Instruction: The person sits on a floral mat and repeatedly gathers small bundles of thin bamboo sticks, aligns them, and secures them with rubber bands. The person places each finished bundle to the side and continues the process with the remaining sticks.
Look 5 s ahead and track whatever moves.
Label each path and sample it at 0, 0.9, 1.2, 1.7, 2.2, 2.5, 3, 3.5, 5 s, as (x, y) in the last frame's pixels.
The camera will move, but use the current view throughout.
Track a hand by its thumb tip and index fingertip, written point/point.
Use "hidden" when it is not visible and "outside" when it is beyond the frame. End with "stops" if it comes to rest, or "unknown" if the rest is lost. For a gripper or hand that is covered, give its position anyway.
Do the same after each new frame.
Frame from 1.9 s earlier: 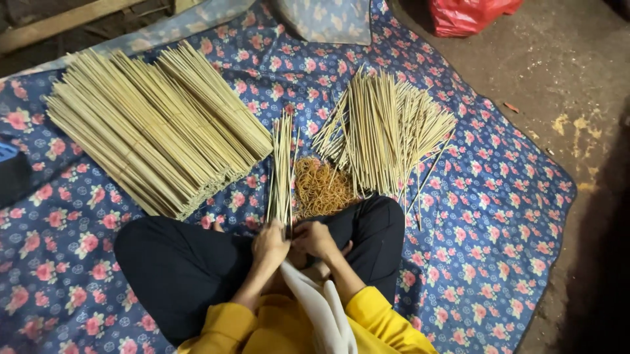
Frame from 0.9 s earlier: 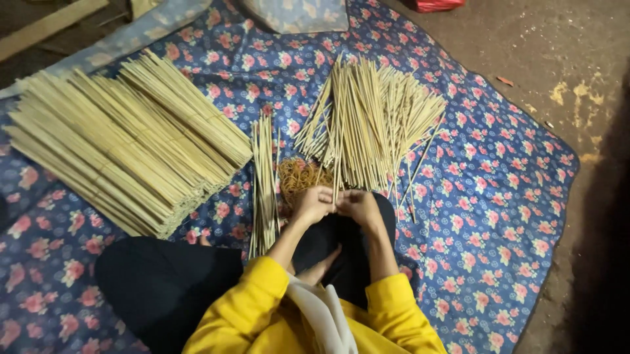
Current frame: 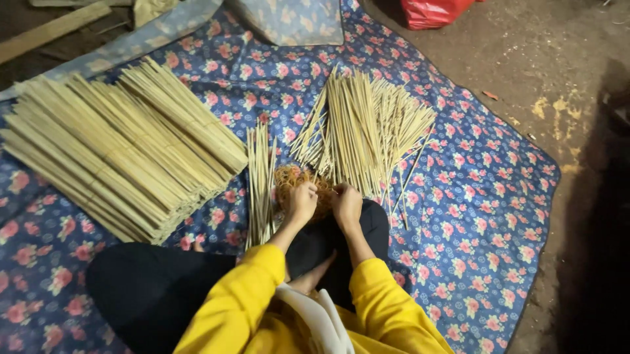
few thin bamboo sticks: hidden (336, 157) (332, 173) (324, 180) (271, 204) hidden hidden hidden hidden
left hand: (314, 197)/(315, 193) (333, 196)/(328, 190) (327, 212)/(323, 204) (305, 227)/(303, 218) (274, 267)/(270, 254) (305, 223)/(304, 216) (334, 181)/(331, 177) (338, 188)/(329, 183) (322, 179)/(321, 175)
right hand: (330, 195)/(333, 193) (339, 199)/(338, 194) (330, 214)/(332, 210) (311, 232)/(317, 225) (275, 268)/(276, 258) (316, 219)/(316, 213) (340, 182)/(343, 182) (337, 192)/(337, 188) (336, 180)/(338, 180)

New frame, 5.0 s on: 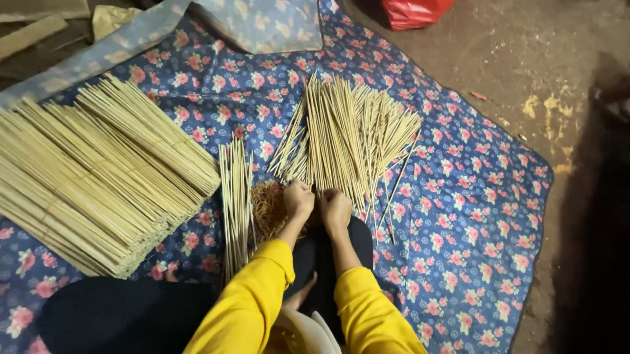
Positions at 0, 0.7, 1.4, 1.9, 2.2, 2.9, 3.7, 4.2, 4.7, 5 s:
few thin bamboo sticks: hidden hidden hidden hidden (303, 160) (240, 227) hidden hidden hidden hidden
few thin bamboo sticks: hidden hidden hidden hidden hidden hidden hidden (306, 151) (288, 191) (240, 219)
left hand: (309, 193)/(308, 189) (288, 278)/(283, 253) (272, 217)/(270, 211) (294, 182)/(297, 176) (298, 212)/(295, 196) (245, 309)/(239, 280) (293, 189)/(294, 186) (300, 201)/(301, 196) (293, 260)/(292, 247) (253, 296)/(249, 275)
right hand: (322, 196)/(325, 195) (284, 259)/(285, 251) (286, 213)/(289, 209) (293, 178)/(296, 175) (300, 204)/(303, 198) (245, 302)/(245, 288) (297, 199)/(307, 195) (311, 194)/(314, 190) (295, 245)/(297, 239) (250, 279)/(254, 267)

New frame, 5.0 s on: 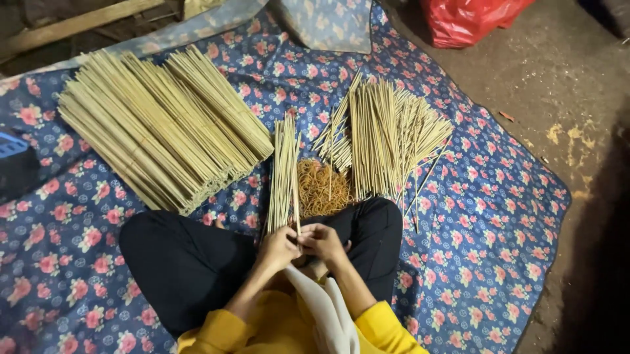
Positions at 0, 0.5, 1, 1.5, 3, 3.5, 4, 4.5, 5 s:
few thin bamboo sticks: hidden hidden hidden hidden hidden (358, 145) (298, 171) hidden hidden
left hand: (298, 255)/(295, 238) (299, 239)/(292, 231) (330, 191)/(328, 184) (345, 186)/(347, 181) (348, 182)/(348, 178) (357, 168)/(355, 166) (300, 211)/(295, 202) (312, 208)/(309, 202) (344, 187)/(342, 182)
right hand: (299, 239)/(302, 230) (311, 223)/(312, 219) (361, 189)/(361, 192) (357, 187)/(359, 183) (359, 182)/(360, 182) (364, 186)/(363, 184) (302, 240)/(302, 233) (324, 215)/(325, 213) (352, 188)/(353, 191)

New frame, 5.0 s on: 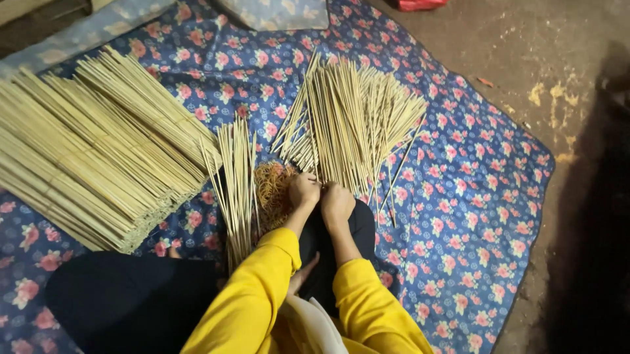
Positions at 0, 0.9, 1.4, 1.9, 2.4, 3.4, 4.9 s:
left hand: (319, 184)/(316, 178) (249, 267)/(243, 253) (313, 187)/(312, 180) (322, 171)/(319, 165) (277, 226)/(275, 215) (290, 218)/(289, 213) (266, 246)/(264, 236)
right hand: (325, 188)/(327, 190) (251, 276)/(250, 265) (320, 184)/(324, 180) (325, 176)/(327, 173) (277, 241)/(279, 231) (301, 213)/(300, 210) (262, 256)/(266, 242)

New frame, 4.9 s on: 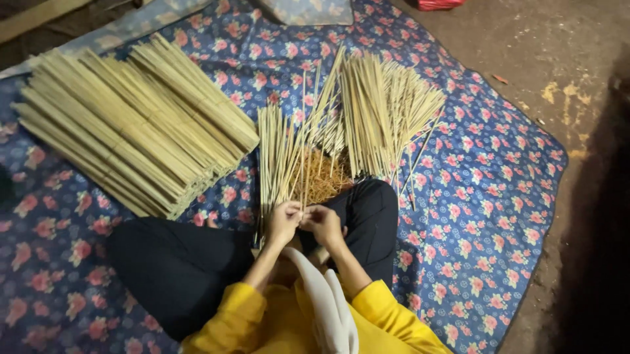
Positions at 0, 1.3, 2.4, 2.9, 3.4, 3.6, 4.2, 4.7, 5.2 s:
few thin bamboo sticks: hidden hidden hidden hidden hidden hidden (355, 123) (296, 151) hidden
left hand: (301, 216)/(300, 207) (325, 193)/(324, 181) (348, 169)/(345, 164) (328, 199)/(323, 191) (292, 207)/(283, 195) (332, 178)/(331, 171) (352, 162)/(348, 154) (297, 217)/(298, 205) (324, 183)/(323, 176)
right hand: (299, 224)/(302, 212) (330, 197)/(331, 188) (351, 168)/(357, 169) (327, 218)/(330, 209) (305, 213)/(308, 210) (351, 174)/(353, 173) (354, 168)/(358, 162) (300, 228)/(302, 217) (341, 177)/(344, 174)

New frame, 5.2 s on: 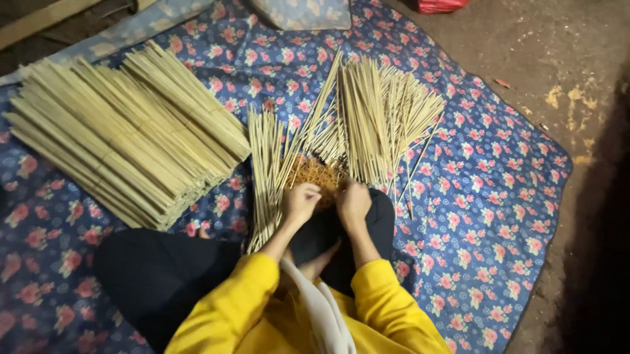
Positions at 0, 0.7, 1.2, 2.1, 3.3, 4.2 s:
small bundle of bamboo sticks: (268, 179) (268, 179) (268, 179) (268, 179) (262, 187) (257, 186)
few thin bamboo sticks: hidden (354, 132) (299, 183) hidden hidden hidden
left hand: (319, 196)/(318, 189) (351, 173)/(345, 167) (295, 239)/(295, 226) (342, 167)/(346, 166) (250, 199)/(245, 205) (264, 197)/(256, 211)
right hand: (336, 191)/(339, 187) (358, 176)/(359, 174) (300, 247)/(300, 239) (352, 169)/(350, 174) (263, 229)/(274, 230) (259, 200)/(261, 205)

